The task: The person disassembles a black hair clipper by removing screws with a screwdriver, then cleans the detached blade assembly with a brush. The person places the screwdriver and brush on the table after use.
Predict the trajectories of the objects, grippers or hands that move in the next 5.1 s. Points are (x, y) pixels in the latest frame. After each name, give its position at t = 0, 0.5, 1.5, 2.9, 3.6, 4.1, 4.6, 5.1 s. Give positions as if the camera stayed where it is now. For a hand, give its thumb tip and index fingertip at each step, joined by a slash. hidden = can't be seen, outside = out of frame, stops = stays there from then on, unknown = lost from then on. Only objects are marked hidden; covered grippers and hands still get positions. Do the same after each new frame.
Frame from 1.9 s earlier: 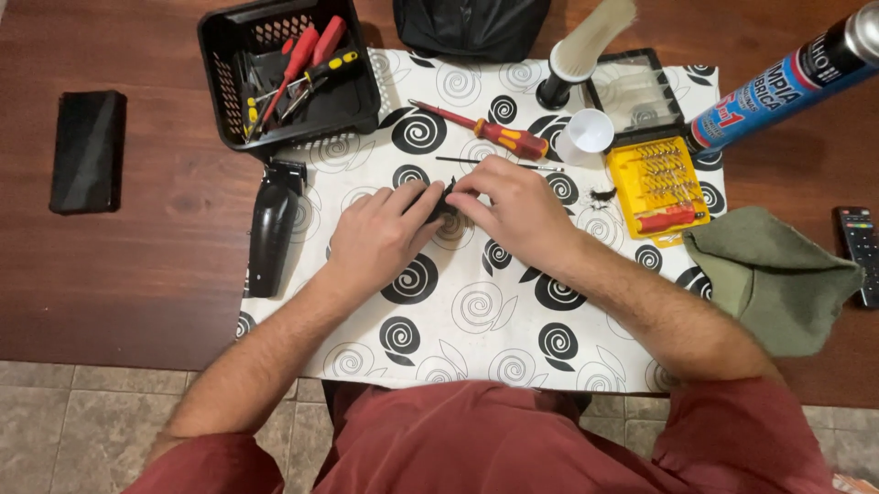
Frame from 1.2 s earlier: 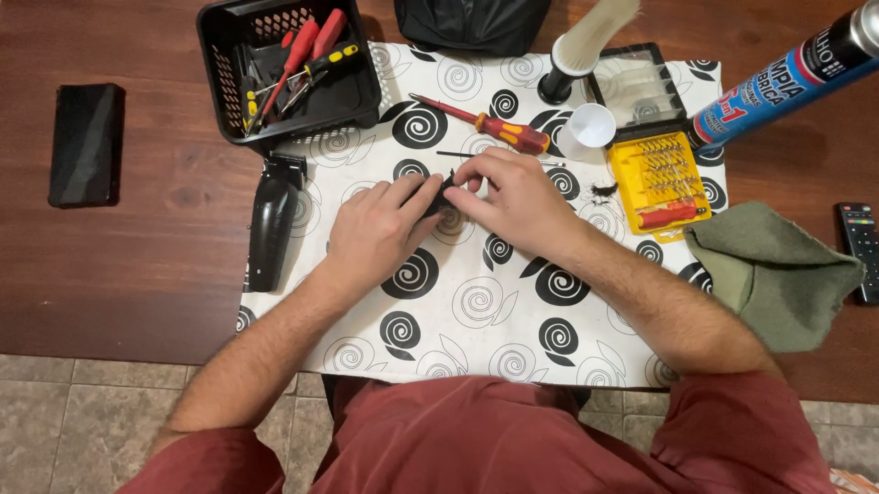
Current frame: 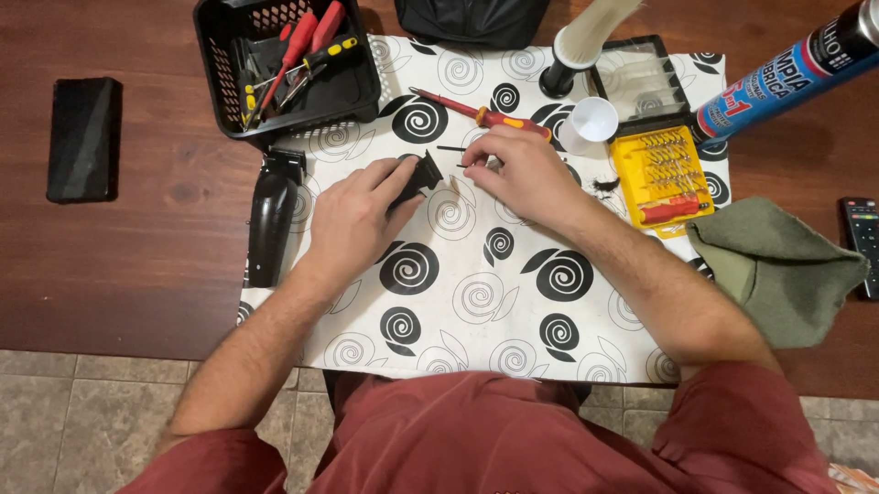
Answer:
black Kemei hair trimmer: (409, 185) (414, 190) (408, 190) (384, 178) (391, 180) (397, 186) stops
small red and black screwdriver: hidden hidden hidden (472, 142) (470, 150) (471, 159) stops
left hand: (417, 197)/(414, 162) (420, 203)/(420, 166) (414, 202)/(414, 169) (397, 187)/(382, 153) (399, 188)/(385, 155) (405, 198)/(393, 164) (405, 196)/(402, 161) (399, 194)/(394, 159)
right hand: (473, 168)/(466, 163) (474, 171)/(470, 165) (462, 171)/(463, 170) (489, 137)/(502, 122) (480, 137)/(481, 138) (475, 160)/(479, 147) (478, 142)/(469, 134) (483, 150)/(473, 137)

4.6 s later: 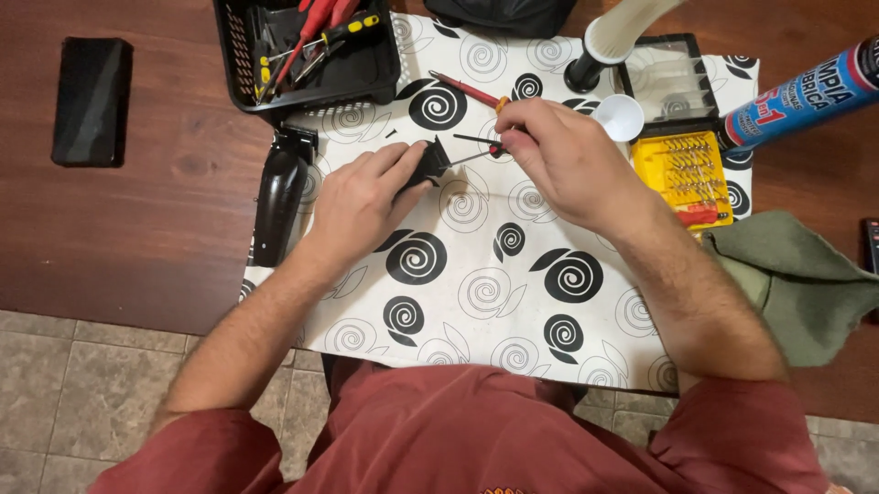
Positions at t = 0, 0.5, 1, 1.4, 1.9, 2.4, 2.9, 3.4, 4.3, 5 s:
black Kemei hair trimmer: (423, 167) (420, 167) (426, 164) (426, 173) (433, 169) (454, 170) (461, 150) (461, 149) (445, 177) (447, 185)
small red and black screwdriver: (497, 148) (498, 147) (495, 152) (499, 163) (500, 164) (491, 176) (498, 167) (490, 164) (619, 162) (562, 176)
left hand: (424, 182)/(423, 146) (418, 180)/(416, 143) (431, 183)/(422, 139) (433, 191)/(430, 151) (446, 186)/(441, 146) (453, 188)/(440, 158) (458, 164)/(457, 126) (455, 160)/(453, 124) (481, 188)/(487, 144) (456, 169)/(472, 152)
right hand: (507, 132)/(497, 123) (511, 140)/(501, 125) (502, 147)/(504, 150) (512, 171)/(507, 151) (519, 132)/(528, 149) (540, 163)/(538, 179) (512, 159)/(503, 196) (499, 169)/(508, 172) (589, 163)/(608, 141) (567, 185)/(543, 157)

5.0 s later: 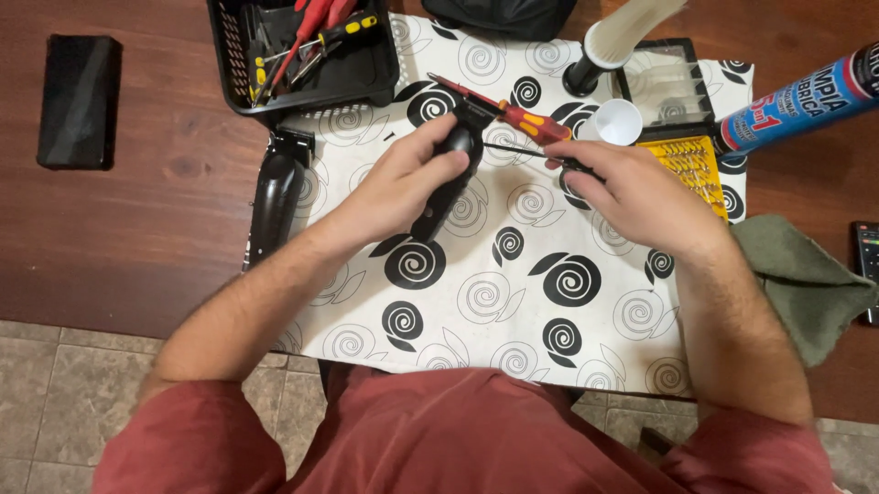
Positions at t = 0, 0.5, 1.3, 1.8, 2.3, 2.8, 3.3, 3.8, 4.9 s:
black Kemei hair trimmer: (450, 172) (432, 177) (439, 163) (446, 167) (444, 161) (438, 160) (439, 157) (444, 165) (441, 173)
small red and black screwdriver: (566, 163) (620, 166) (545, 181) (542, 180) (532, 169) (491, 164) (493, 160) (486, 168) (539, 159)
left hand: (460, 155)/(476, 138) (450, 171)/(457, 135) (471, 175)/(472, 129) (473, 177)/(473, 131) (465, 168)/(463, 122) (463, 172)/(462, 127) (470, 170)/(472, 131) (468, 178)/(467, 132) (476, 189)/(479, 135)
right hand: (571, 172)/(547, 145) (602, 157)/(599, 147) (540, 190)/(534, 177) (539, 187)/(531, 179) (521, 168)/(506, 169) (528, 172)/(505, 164) (523, 163)/(510, 158) (535, 172)/(498, 166) (543, 158)/(531, 161)

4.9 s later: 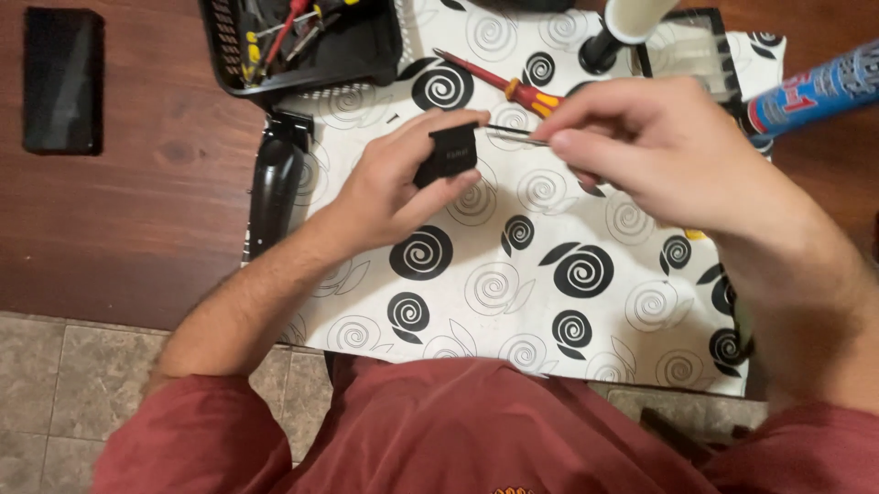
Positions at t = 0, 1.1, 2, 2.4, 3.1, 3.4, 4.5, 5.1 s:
black Kemei hair trimmer: (439, 158) (438, 184) (438, 183) (439, 184) (438, 183) (439, 182) (438, 173) (418, 155)
small red and black screwdriver: (547, 143) (589, 141) (579, 153) (577, 160) (574, 163) (575, 158) (578, 133) (476, 152)
left hand: (478, 176)/(481, 116) (471, 211)/(489, 154) (472, 211)/(492, 156) (470, 211)/(489, 155) (471, 210)/(490, 153) (470, 212)/(489, 154) (477, 195)/(487, 138) (447, 164)/(449, 115)
right hand: (551, 141)/(537, 145) (591, 158)/(573, 134) (579, 166)/(577, 148) (578, 170)/(574, 155) (575, 172)/(575, 158) (576, 165)/(573, 153) (584, 129)/(568, 128) (481, 168)/(465, 150)

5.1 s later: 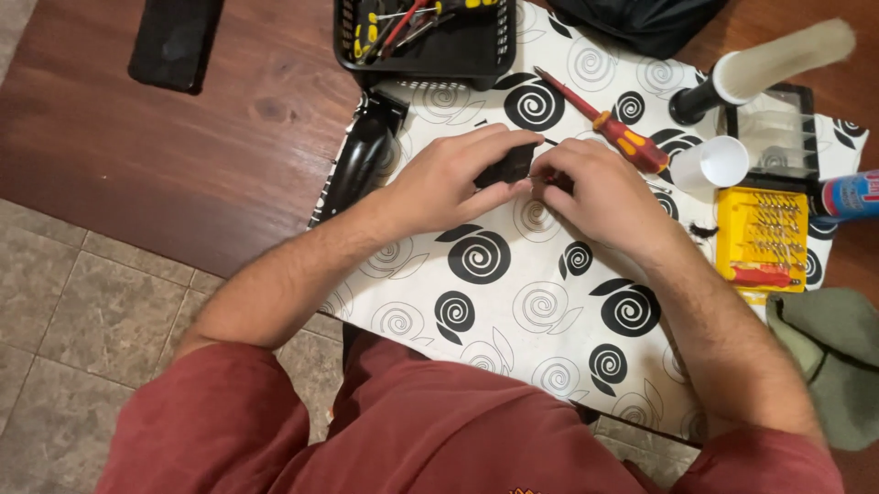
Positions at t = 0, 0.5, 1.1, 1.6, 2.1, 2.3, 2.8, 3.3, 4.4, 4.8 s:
black Kemei hair trimmer: (503, 167) (498, 160) (494, 159) (474, 156) (465, 160) (467, 162) (470, 161) (467, 163) (456, 149) (462, 150)
black and yellow screwdriver: (442, 8) (442, 8) (442, 8) (442, 8) hidden hidden hidden hidden (673, 150) (676, 152)
left hand: (529, 182)/(542, 136) (526, 171)/(537, 125) (523, 165)/(532, 117) (501, 167)/(497, 114) (493, 169)/(488, 116) (494, 171)/(489, 118) (496, 173)/(490, 120) (496, 171)/(493, 119) (484, 155)/(484, 106) (494, 158)/(491, 110)
right hand: (545, 192)/(532, 171) (544, 186)/(534, 170) (545, 180)/(537, 160) (471, 75)/(444, 61) (357, 46)/(387, 49) (349, 26)/(423, 38) (381, 29)/(417, 17) (414, 32)/(414, 29) (664, 186)/(658, 132) (671, 191)/(672, 142)

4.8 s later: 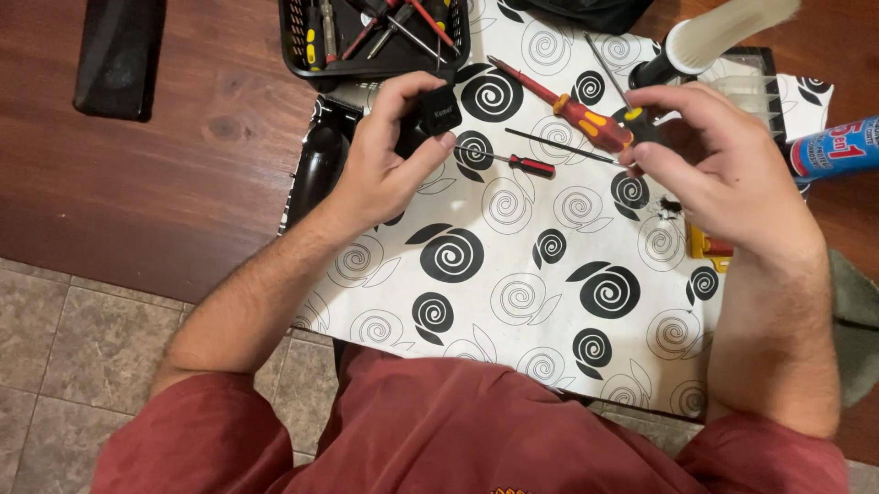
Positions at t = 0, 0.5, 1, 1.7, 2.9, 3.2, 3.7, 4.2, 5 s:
black Kemei hair trimmer: (415, 130) (424, 134) (430, 136) (430, 134) (426, 141) (445, 147) (455, 154) stops
black and yellow screwdriver: (630, 111) (579, 149) (567, 146) (564, 144) (551, 147) (557, 167) (571, 166) stops
left hand: (449, 136)/(438, 86) (458, 145)/(459, 97) (460, 149)/(461, 101) (461, 147)/(462, 99) (453, 152)/(455, 106) (467, 159)/(476, 114) (479, 169)/(483, 128) stops
right hand: (630, 152)/(626, 101) (592, 152)/(598, 137) (578, 151)/(582, 138) (580, 146)/(582, 134) (566, 153)/(565, 140) (584, 173)/(567, 171) (571, 173)/(588, 159) (565, 188)/(593, 143) (587, 167)/(590, 150)

